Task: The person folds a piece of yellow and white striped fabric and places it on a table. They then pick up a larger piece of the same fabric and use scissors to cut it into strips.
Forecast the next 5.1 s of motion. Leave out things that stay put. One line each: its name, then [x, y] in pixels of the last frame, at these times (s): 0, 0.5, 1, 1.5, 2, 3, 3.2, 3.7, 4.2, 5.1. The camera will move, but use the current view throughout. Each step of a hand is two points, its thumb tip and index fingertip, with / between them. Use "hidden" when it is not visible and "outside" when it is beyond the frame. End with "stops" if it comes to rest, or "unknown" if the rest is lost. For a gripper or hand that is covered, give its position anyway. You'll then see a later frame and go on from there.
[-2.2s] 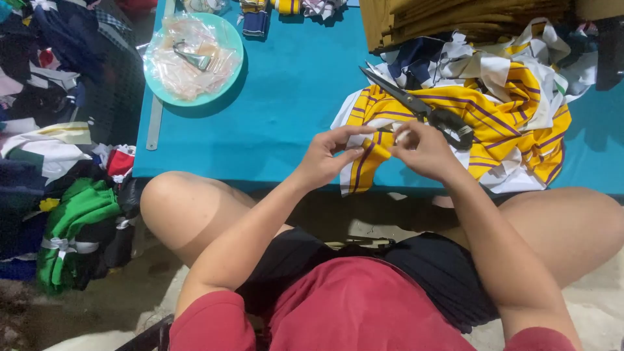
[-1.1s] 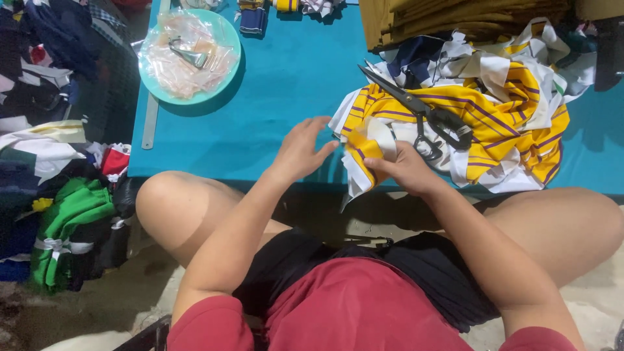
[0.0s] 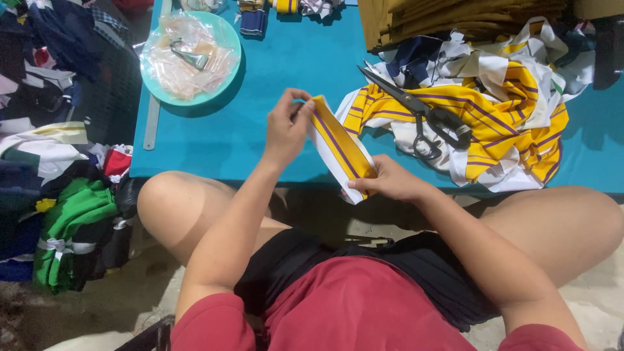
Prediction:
small yellow and white striped fabric strip: [341, 149] [323, 138] [332, 144] [343, 149] [334, 149] [355, 148] [358, 133] [366, 127] [351, 134] [345, 155]
left hand: [311, 104]/[314, 103] [256, 80]/[260, 82] [372, 157]/[369, 154] [346, 138]/[347, 133] [365, 169]/[369, 153] [329, 129]/[340, 123] [312, 119]/[324, 110] [318, 113]/[334, 107] [359, 139]/[360, 139] [364, 134]/[364, 137]
right hand: [347, 186]/[350, 186] [363, 187]/[367, 185] [364, 176]/[363, 180] [366, 167]/[365, 169] [367, 183]/[361, 175] [392, 163]/[391, 157] [407, 148]/[407, 140] [432, 104]/[431, 101] [390, 130]/[385, 128] [371, 149]/[363, 135]

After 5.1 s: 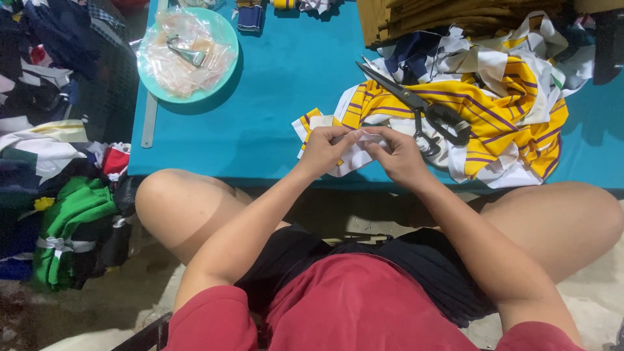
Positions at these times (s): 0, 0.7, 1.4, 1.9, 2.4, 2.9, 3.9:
small yellow and white striped fabric strip: [343, 151] [345, 153] [347, 157] [350, 154] [350, 154] [350, 156] [366, 139]
right hand: [369, 145]/[362, 131] [361, 151]/[356, 119] [362, 150]/[361, 151] [365, 151]/[362, 150] [369, 140]/[363, 152] [367, 146]/[359, 150] [413, 112]/[414, 121]

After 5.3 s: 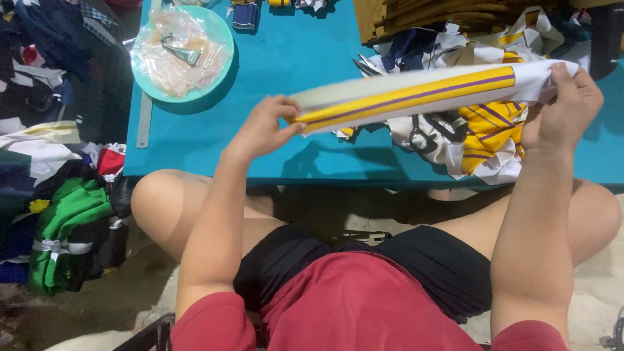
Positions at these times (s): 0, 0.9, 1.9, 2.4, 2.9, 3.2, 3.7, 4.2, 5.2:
small yellow and white striped fabric strip: [424, 95] [390, 96] [358, 90] [356, 103] [357, 129] [359, 129] [365, 142] [400, 136] [368, 120]
left hand: [304, 126]/[302, 122] [274, 102]/[275, 96] [240, 72]/[247, 73] [263, 76]/[264, 72] [363, 130]/[362, 124] [362, 128]/[366, 125] [362, 134]/[355, 108] [368, 160]/[360, 165] [326, 107]/[325, 107]
right hand: [556, 66]/[551, 74] [507, 74]/[507, 76] [471, 91]/[473, 83] [446, 101]/[455, 88] [372, 129]/[374, 132] [371, 130]/[368, 134] [371, 136]/[369, 142] [433, 107]/[425, 106] [410, 114]/[411, 113]

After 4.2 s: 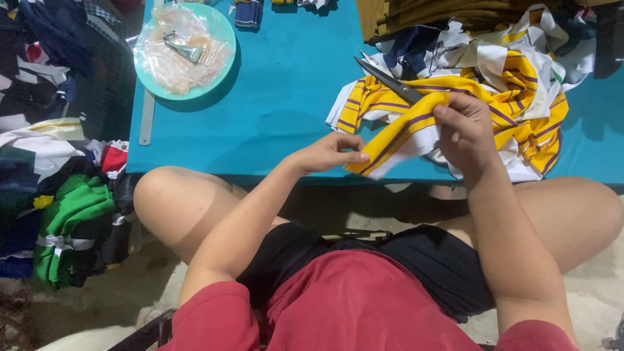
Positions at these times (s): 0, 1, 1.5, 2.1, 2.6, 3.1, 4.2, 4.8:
small yellow and white striped fabric strip: [402, 134] [369, 117] [368, 113] [360, 121] [363, 132] [369, 129] [361, 131] [361, 126]
left hand: [369, 157]/[361, 163] [328, 104]/[326, 104] [324, 102]/[322, 99] [334, 106]/[332, 97] [359, 122]/[361, 114] [348, 118]/[350, 107] [356, 130]/[350, 121] [347, 126]/[343, 113]
right hand: [435, 104]/[427, 103] [412, 111]/[413, 110] [410, 116]/[417, 105] [384, 121]/[389, 113] [365, 129]/[368, 124] [369, 127]/[372, 123] [371, 134]/[370, 126] [376, 130]/[378, 121]

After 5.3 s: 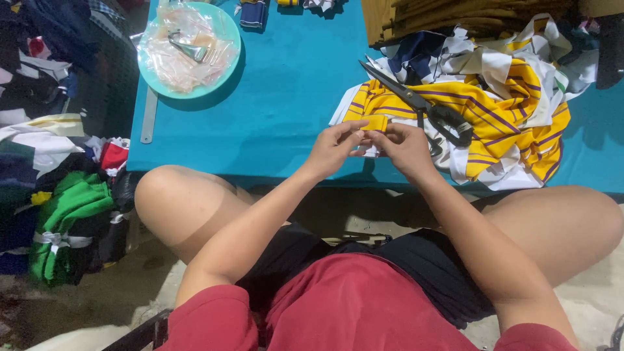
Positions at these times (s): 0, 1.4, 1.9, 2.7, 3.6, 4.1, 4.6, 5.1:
small yellow and white striped fabric strip: [371, 134] [299, 39] [285, 15] outside outside stops
left hand: [363, 134]/[370, 123] [289, 106]/[283, 102] [278, 117]/[270, 107] [289, 126]/[280, 116] [294, 132]/[286, 122] [294, 130]/[286, 119] [312, 137]/[311, 125] [426, 92]/[441, 76]
right hand: [368, 133]/[371, 131] [296, 41]/[299, 40] [281, 13]/[287, 13] outside outside [263, 14]/outside [385, 111]/[388, 79] [425, 111]/[435, 67]

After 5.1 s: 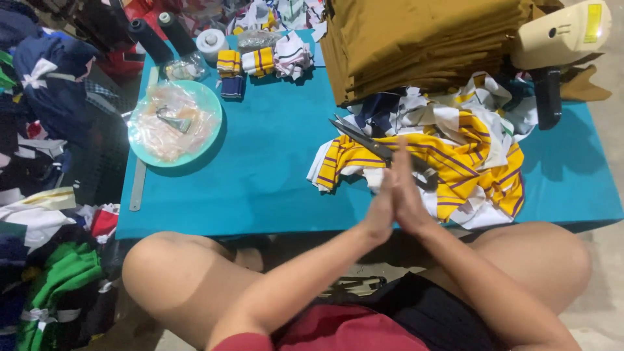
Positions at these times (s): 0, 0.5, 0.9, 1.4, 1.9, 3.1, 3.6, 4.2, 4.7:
large yellow and white striped fabric: [441, 164] [441, 164] [441, 164] [441, 164] [441, 164] [457, 176] [420, 170] [420, 173] [417, 176]
black tailor scissors: [380, 151] [380, 151] [380, 151] [380, 151] [380, 151] [395, 160] [438, 151] [418, 155] [435, 147]
left hand: [388, 169]/[404, 147] [470, 210]/[451, 152] [382, 153]/[369, 136] [399, 189]/[387, 178] [407, 202]/[407, 168] [363, 166]/[363, 169] [324, 106]/[321, 118] [394, 175]/[377, 187] [337, 151]/[339, 163]
right hand: [394, 181]/[399, 139] [463, 147]/[437, 126] [394, 172]/[397, 161] [379, 172]/[384, 157] [370, 200]/[366, 186] [394, 174]/[401, 154] [438, 164]/[448, 156] [409, 171]/[421, 175] [437, 162]/[439, 144]

